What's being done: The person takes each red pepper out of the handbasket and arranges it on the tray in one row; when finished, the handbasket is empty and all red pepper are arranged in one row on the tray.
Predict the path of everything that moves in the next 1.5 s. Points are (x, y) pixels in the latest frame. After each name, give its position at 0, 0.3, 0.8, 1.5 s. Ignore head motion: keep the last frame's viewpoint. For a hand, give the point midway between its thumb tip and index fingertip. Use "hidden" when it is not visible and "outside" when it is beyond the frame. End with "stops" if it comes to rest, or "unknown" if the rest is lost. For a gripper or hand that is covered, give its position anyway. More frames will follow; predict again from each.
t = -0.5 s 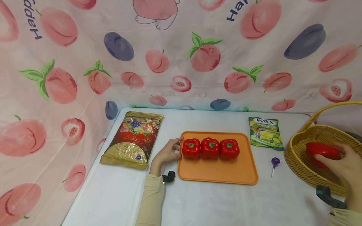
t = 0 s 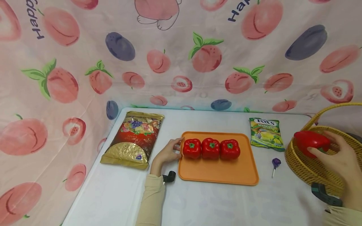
red bell pepper: (311, 143) (293, 137) (266, 138) hidden
right hand: (318, 140) (301, 137) (272, 136) unknown

